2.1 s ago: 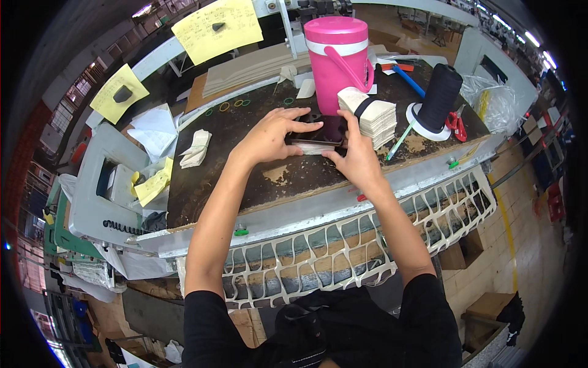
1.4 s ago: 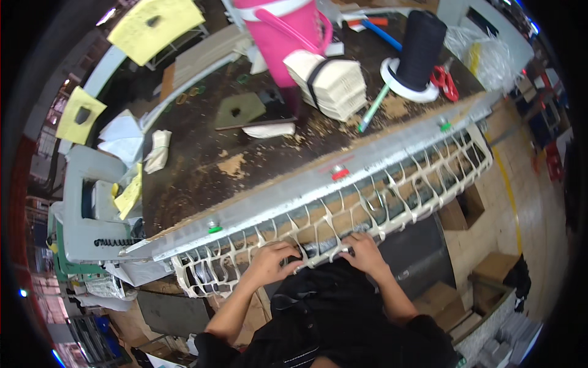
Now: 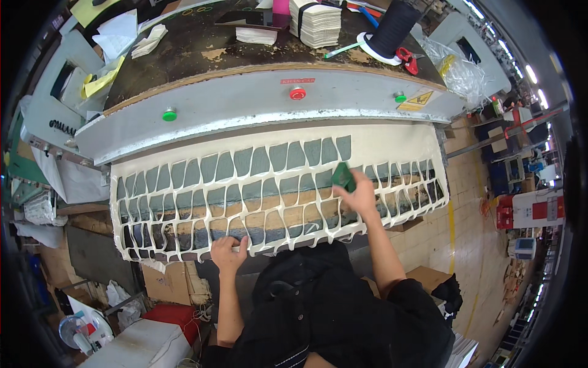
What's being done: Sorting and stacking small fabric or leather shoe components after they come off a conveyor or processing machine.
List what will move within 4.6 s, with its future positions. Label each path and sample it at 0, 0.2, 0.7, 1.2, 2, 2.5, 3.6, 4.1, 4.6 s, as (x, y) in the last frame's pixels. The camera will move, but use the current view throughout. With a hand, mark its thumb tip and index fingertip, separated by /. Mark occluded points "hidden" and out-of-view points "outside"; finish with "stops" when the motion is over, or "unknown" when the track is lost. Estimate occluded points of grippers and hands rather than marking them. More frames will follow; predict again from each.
green metal cutting die: (344, 178) (367, 149) (355, 160) (357, 154) (353, 153) (353, 144) (353, 144) (353, 144) (355, 159)
cream cut-out sheet with sliding cutting board: (280, 191) (290, 188) (306, 190) (306, 190) (306, 190) (301, 183) (326, 177) (316, 185) (324, 184)
left hand: (245, 237)/(237, 247) (242, 241)/(235, 251) (333, 194)/(330, 187) (361, 180)/(349, 159) (349, 167)/(346, 157) (349, 167)/(344, 152) (352, 215)/(337, 203) (349, 202)/(338, 189) (359, 200)/(345, 177)
right hand: (336, 189)/(347, 169) (358, 150)/(377, 138) (355, 171)/(361, 156) (363, 169)/(364, 144) (355, 165)/(359, 150) (364, 151)/(369, 144) (369, 211)/(373, 199) (373, 182)/(378, 171) (350, 167)/(359, 148)

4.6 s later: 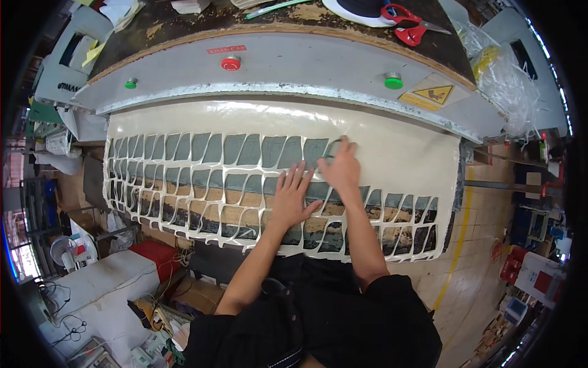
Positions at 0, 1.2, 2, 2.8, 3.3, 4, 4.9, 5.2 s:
green metal cutting die: (336, 150) (356, 147) (359, 139) (359, 139) (359, 139) (352, 140) (389, 139) (374, 144)
left hand: (322, 201)/(311, 168) (349, 196)/(342, 157) (309, 214)/(306, 198) (290, 237)/(278, 213) (305, 194)/(297, 171) (343, 187)/(335, 152) stops
right hand: (325, 158)/(344, 137) (348, 166)/(359, 144) (355, 110)/(362, 123) (329, 236)/(333, 224) (359, 179)/(368, 170) (341, 144)/(354, 122) (390, 151)/(390, 123) (379, 161)/(381, 139)

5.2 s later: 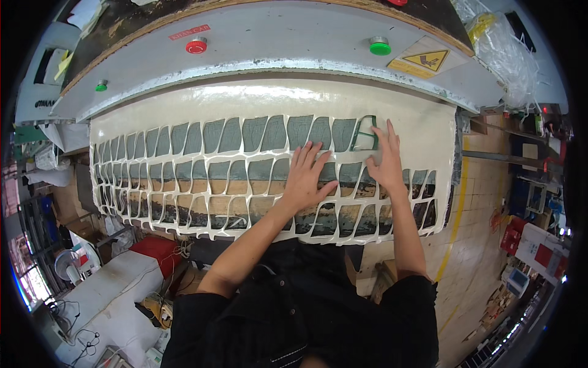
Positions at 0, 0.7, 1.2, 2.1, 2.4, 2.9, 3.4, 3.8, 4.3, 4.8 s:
green metal cutting die: (366, 134) (362, 141) (361, 143) (364, 129) (364, 129) (364, 129) (364, 129) (364, 132) (382, 180) (360, 183)
cream cut-out sheet with sliding cutting board: (271, 161) (271, 161) (271, 161) (271, 169) (235, 181) (268, 187) (272, 164) (264, 156) (247, 146) (247, 146)
cream cut fabric piece: hidden hidden hidden hidden hidden hidden hidden hidden (369, 182) (230, 158)
left hand: (334, 180)/(327, 148) (351, 162)/(351, 145) (349, 163)/(349, 146) (362, 149)/(357, 137) (391, 124)/(371, 132) (281, 223)/(270, 219) (291, 227)/(275, 227) (289, 221)/(276, 227) (308, 203)/(300, 197) (249, 134)/(247, 132)
right hand: (370, 153)/(373, 130) (359, 159)/(369, 141) (358, 162)/(368, 143) (364, 163)/(382, 146) (328, 222)/(333, 217) (313, 238)/(322, 225) (317, 235)/(323, 226) (357, 134)/(377, 124) (390, 175)/(384, 165) (367, 179)/(369, 167)

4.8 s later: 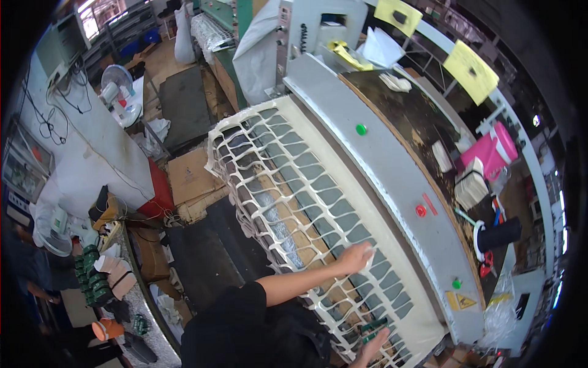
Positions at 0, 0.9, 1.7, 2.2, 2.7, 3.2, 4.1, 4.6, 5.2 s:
green metal cutting die: (373, 330) (406, 313) (408, 316) (433, 315) (433, 315) (433, 315) (423, 335) (426, 328) (415, 324)
cream cut-out sheet with sliding cutting board: (326, 225) (326, 225) (326, 225) (356, 271) (383, 296) (375, 289) (358, 286) stops
cream cut fabric piece: (369, 258) (408, 265) stops
left hand: (373, 253)/(368, 248) (380, 290)/(384, 277) (384, 330)/(397, 315) (430, 293)/(429, 284) (387, 325)/(383, 320) (373, 341)/(371, 330) (381, 330)/(392, 314) (396, 299)/(394, 289) (397, 325)/(404, 319)
right hand: (386, 331)/(386, 326) (393, 318)/(398, 319) (389, 321)/(395, 322) (385, 342)/(393, 340) (378, 357)/(386, 353) (374, 355)/(384, 350) (423, 328)/(422, 323) (412, 327)/(410, 325) (400, 328)/(403, 329)

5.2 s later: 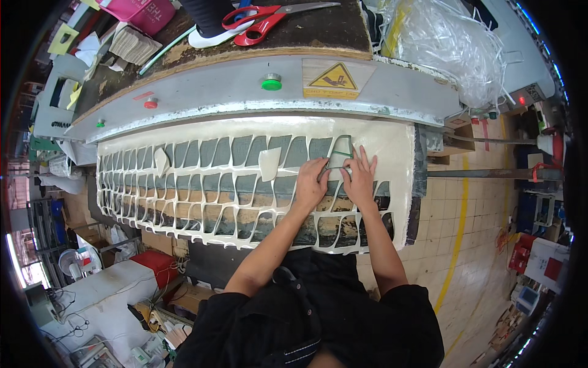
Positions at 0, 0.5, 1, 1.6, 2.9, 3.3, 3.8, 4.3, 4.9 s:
green metal cutting die: (340, 153) (341, 146) (344, 136) hidden (342, 143) (369, 145) (368, 156) (369, 157) (352, 155)
cream cut fabric piece: hidden hidden hidden hidden hidden (336, 152) (341, 151) (343, 202) (318, 166)
left hand: (327, 171)/(326, 158) (329, 163)/(327, 150) (290, 91)/(281, 103) (294, 182)/(286, 182) (329, 194)/(319, 165) (328, 189)/(318, 167) (340, 156)/(342, 131) (334, 198)/(338, 191) (315, 165)/(314, 165)
right hand: (341, 168)/(346, 165) (342, 161)/(346, 154) (335, 202)/(343, 187) (332, 215)/(339, 212) (334, 150)/(352, 131) (366, 155)/(368, 150) (350, 170)/(366, 163) (353, 173)/(367, 164) (350, 167)/(353, 159)

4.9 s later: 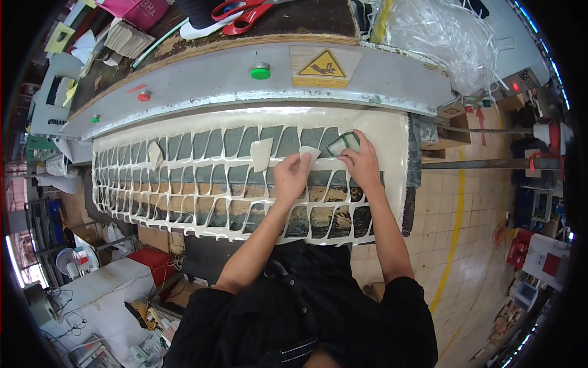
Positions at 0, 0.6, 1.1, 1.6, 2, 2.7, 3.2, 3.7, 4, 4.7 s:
green metal cutting die: (344, 144) (316, 172) (350, 142) (352, 141) (353, 140) (365, 133) stops
cream cut fabric piece: (310, 155) (305, 165) (254, 156) (262, 149) stops
left hand: (307, 155)/(306, 156) (299, 168)/(302, 157) (253, 145)/(243, 137) (344, 176)/(341, 149) (344, 179)/(342, 151) (275, 111)/(264, 124) (305, 228)/(298, 214) (301, 227)/(295, 217) (329, 166)/(327, 160) (342, 156)/(344, 150)
right hand: (342, 158)/(344, 149) (314, 180)/(308, 172) (354, 151)/(351, 146) (347, 159)/(354, 155) (347, 160)/(354, 156) (337, 210)/(341, 204) (331, 229)/(336, 214) (337, 223)/(337, 208) (363, 162)/(375, 156) (344, 155)/(341, 158)

